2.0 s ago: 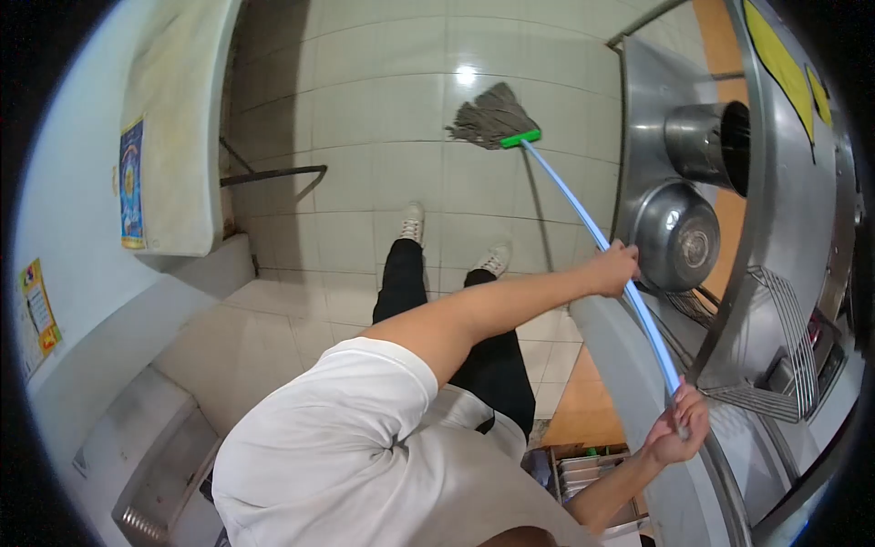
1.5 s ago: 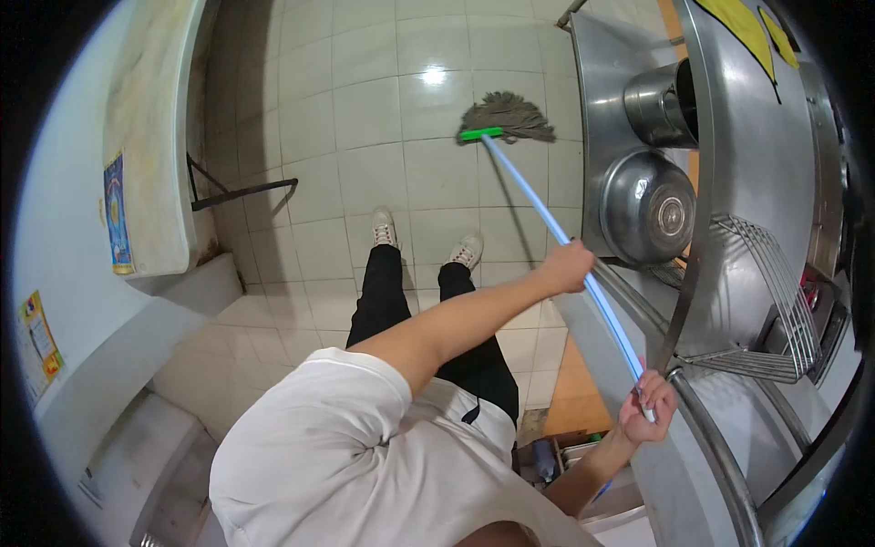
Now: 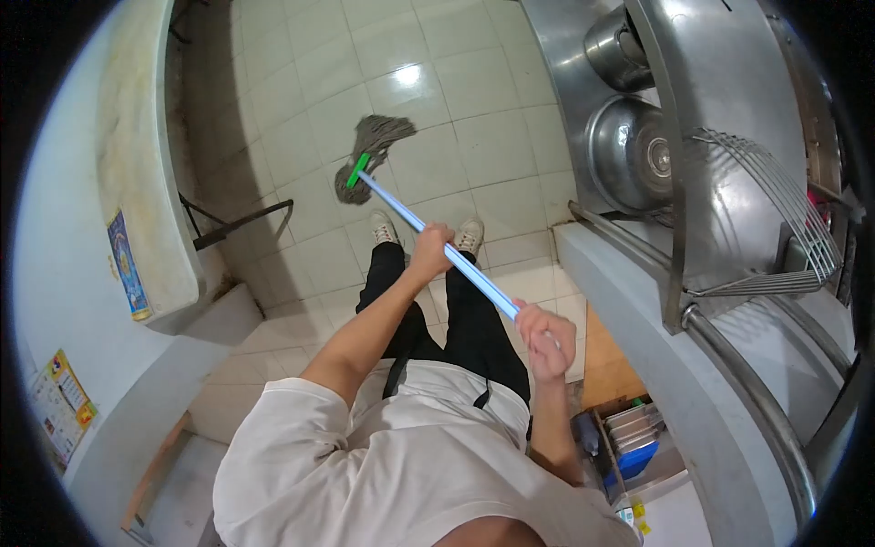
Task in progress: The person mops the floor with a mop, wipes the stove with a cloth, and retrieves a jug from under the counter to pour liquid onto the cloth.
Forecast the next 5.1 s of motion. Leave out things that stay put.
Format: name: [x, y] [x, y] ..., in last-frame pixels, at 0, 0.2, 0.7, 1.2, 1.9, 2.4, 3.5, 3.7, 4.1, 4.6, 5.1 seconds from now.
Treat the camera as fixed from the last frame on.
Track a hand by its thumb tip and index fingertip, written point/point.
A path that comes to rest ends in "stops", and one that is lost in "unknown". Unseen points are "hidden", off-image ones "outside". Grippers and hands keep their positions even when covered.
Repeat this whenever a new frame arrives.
blue-handled string mop: [407, 216] [431, 200] [574, 188] [480, 163] [497, 238] [581, 254] [293, 238] [394, 243] [539, 279] [329, 311] [207, 332]
left hand: [457, 248]/[451, 245] [482, 237]/[475, 232] [576, 251]/[580, 249] [505, 224]/[510, 217] [533, 311]/[535, 304] [565, 322]/[570, 319] [363, 251]/[357, 249] [460, 272]/[462, 269] [558, 321]/[566, 316] [401, 331]/[402, 325] [250, 318]/[245, 315]
right hand: [542, 336]/[539, 345] [588, 317]/[578, 322] [627, 374]/[614, 383] [561, 348]/[552, 359] [625, 423]/[613, 434] [584, 443]/[571, 450] [381, 334]/[387, 350] [531, 391]/[523, 405] [558, 444]/[558, 450] [393, 463]/[405, 464] [222, 382]/[230, 378]

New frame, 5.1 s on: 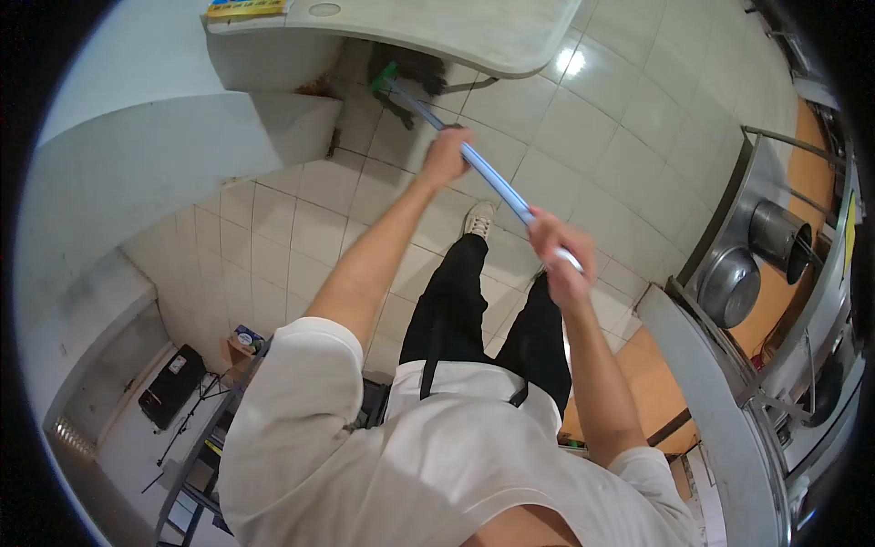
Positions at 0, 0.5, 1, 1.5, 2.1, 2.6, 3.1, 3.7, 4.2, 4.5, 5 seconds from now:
blue-handled string mop: [433, 120] [512, 154] [698, 334] [701, 340] [516, 238] [456, 235] [671, 352] [693, 373] [622, 316] [487, 249] [433, 251]
left hand: [470, 160]/[469, 149] [529, 199]/[529, 192] [671, 375]/[674, 374] [673, 385]/[675, 381] [548, 276]/[547, 269] [486, 252]/[485, 250] [650, 382]/[652, 380] [660, 397]/[663, 395] [627, 347]/[627, 340] [528, 269]/[528, 263] [478, 264]/[476, 261]
right hand: [553, 258]/[557, 259] [619, 299]/[611, 297] [698, 465]/[690, 467] [688, 467]/[681, 468] [624, 400]/[619, 398] [571, 352]/[565, 354] [688, 474]/[680, 474] [671, 480]/[665, 481] [688, 452]/[677, 452] [613, 385]/[607, 385] [570, 357]/[563, 364]

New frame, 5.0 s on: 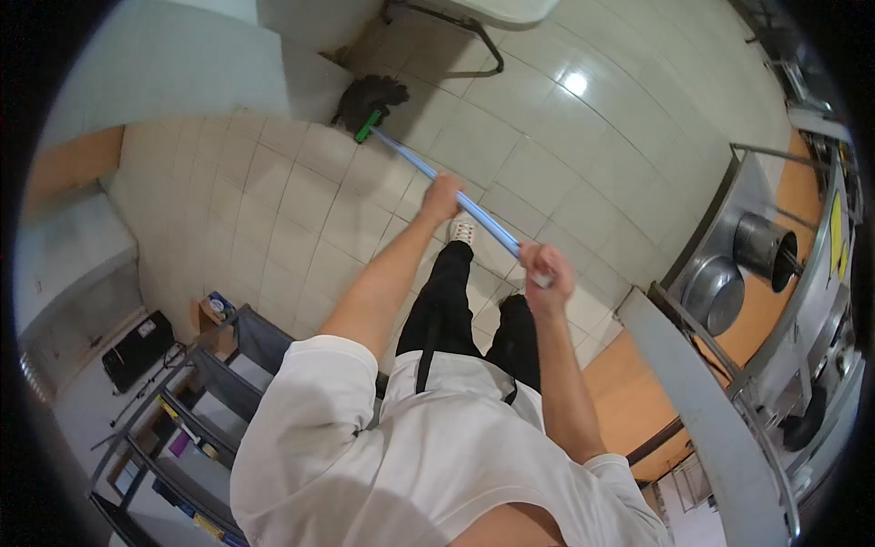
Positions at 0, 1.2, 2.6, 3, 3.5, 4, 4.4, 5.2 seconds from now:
blue-handled string mop: [420, 164] [630, 364] [576, 349] [626, 413] [608, 378] [411, 231] [394, 223] [624, 423]
left hand: [461, 204]/[459, 199] [610, 398]/[613, 392] [572, 376]/[579, 374] [596, 431]/[597, 431] [597, 403]/[600, 400] [458, 247]/[459, 238] [440, 241]/[443, 234] [598, 440]/[600, 441]
right hand: [553, 259]/[545, 275] [637, 492]/[630, 493] [618, 480]/[607, 484] [602, 515]/[596, 516] [628, 501]/[624, 500] [525, 354]/[527, 353] [506, 339]/[507, 343] [609, 515]/[601, 518]

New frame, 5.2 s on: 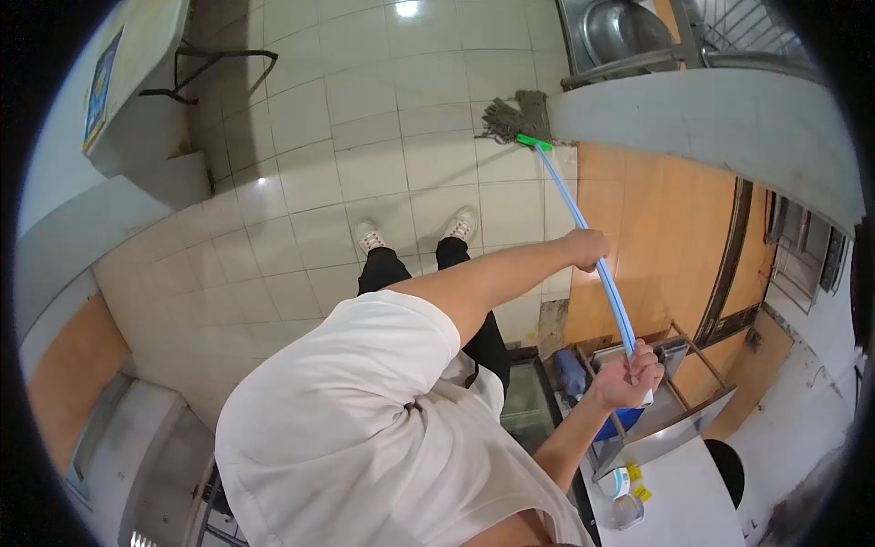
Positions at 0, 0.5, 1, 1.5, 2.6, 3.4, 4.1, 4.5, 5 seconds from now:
blue-handled string mop: [573, 208] [409, 193] [188, 248] [294, 251] [337, 265] [222, 351] [205, 292] [231, 385] [263, 404]
left hand: [585, 266]/[588, 264] [480, 232]/[478, 226] [237, 234]/[233, 233] [367, 255]/[364, 250] [412, 272]/[412, 270] [257, 312]/[252, 315] [237, 252]/[235, 250] [248, 348]/[244, 353] [285, 365]/[279, 368]
right hand: [651, 370]/[642, 381] [557, 336]/[566, 339] [204, 272]/[209, 267] [365, 346]/[372, 346] [431, 400]/[448, 398] [221, 363]/[223, 359] [211, 343]/[211, 339] [228, 406]/[224, 403] [242, 400]/[239, 398]

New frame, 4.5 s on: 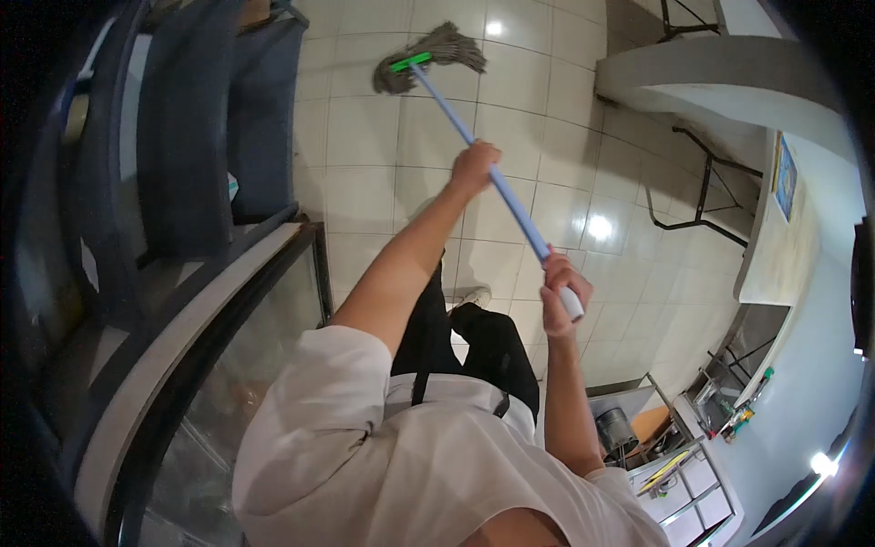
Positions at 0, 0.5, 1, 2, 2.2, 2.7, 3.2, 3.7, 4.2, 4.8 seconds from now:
blue-handled string mop: [462, 130] [399, 186] [614, 279] [382, 352] [454, 359] [582, 372] [527, 420] [417, 407] [556, 410] [479, 434]
left hand: [491, 174]/[491, 167] [430, 208]/[430, 201] [608, 312]/[609, 308] [419, 333]/[414, 332] [477, 352]/[476, 351] [573, 375]/[576, 375] [526, 412]/[525, 409] [426, 379]/[422, 378] [551, 410]/[555, 408] [492, 420]/[491, 419]
right hand: [543, 291]/[556, 294] [522, 294]/[531, 298] [635, 418]/[635, 419] [464, 452]/[470, 455] [520, 463]/[523, 464] [572, 469]/[570, 472] [540, 510]/[542, 509] [475, 476]/[479, 478] [569, 495]/[570, 496] [487, 511]/[490, 511]

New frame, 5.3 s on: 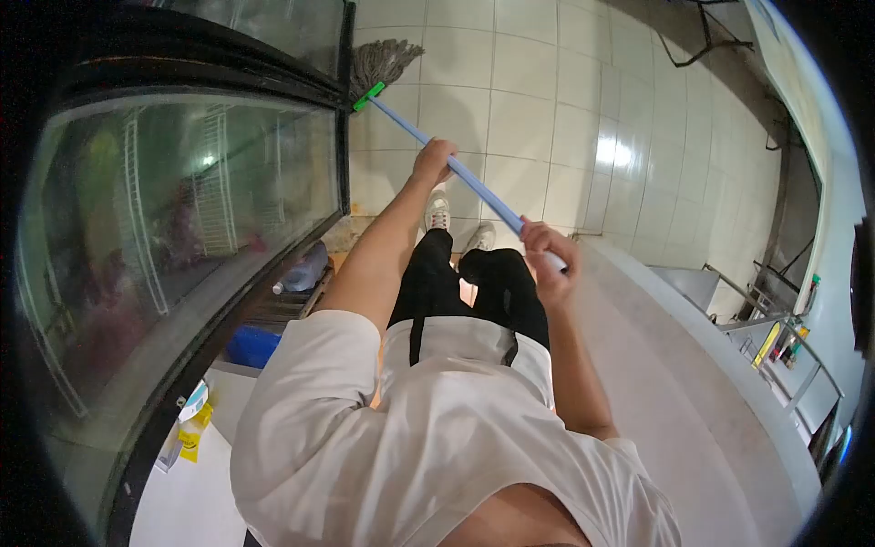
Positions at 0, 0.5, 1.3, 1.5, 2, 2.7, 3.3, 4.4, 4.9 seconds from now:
blue-handled string mop: [418, 135] [595, 216] [476, 234] [521, 244] [608, 278] [426, 331] [581, 363] [537, 379] [583, 377]
left hand: [454, 166]/[451, 161] [587, 249]/[589, 249] [482, 251]/[479, 250] [520, 264]/[520, 261] [597, 307]/[601, 306] [457, 317]/[453, 317] [571, 375]/[574, 375] [538, 373]/[542, 368] [574, 382]/[579, 380]
right hand: [535, 255]/[544, 260] [619, 366]/[614, 369] [573, 359]/[575, 360] [613, 369]/[609, 371] [630, 417]/[625, 421] [517, 426]/[519, 428] [585, 477]/[578, 479] [587, 479]/[584, 485] [600, 479]/[596, 487]

